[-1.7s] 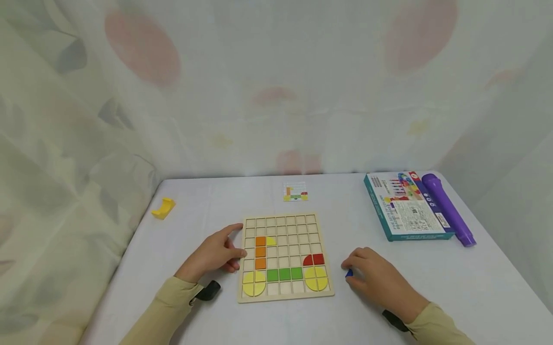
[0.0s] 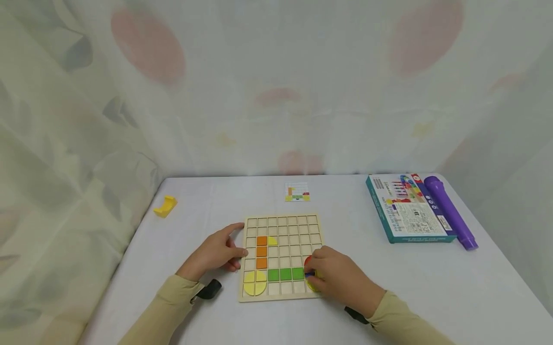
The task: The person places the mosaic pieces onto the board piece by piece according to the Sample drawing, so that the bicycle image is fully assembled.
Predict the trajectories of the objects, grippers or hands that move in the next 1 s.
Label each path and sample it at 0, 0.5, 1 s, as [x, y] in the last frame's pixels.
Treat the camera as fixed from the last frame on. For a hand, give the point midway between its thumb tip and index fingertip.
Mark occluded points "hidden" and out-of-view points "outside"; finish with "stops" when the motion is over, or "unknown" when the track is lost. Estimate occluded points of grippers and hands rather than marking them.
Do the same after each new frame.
small blue mosaic piece: [309, 274] [289, 281] [286, 283]
right hand: [301, 280] [280, 288] [277, 288]

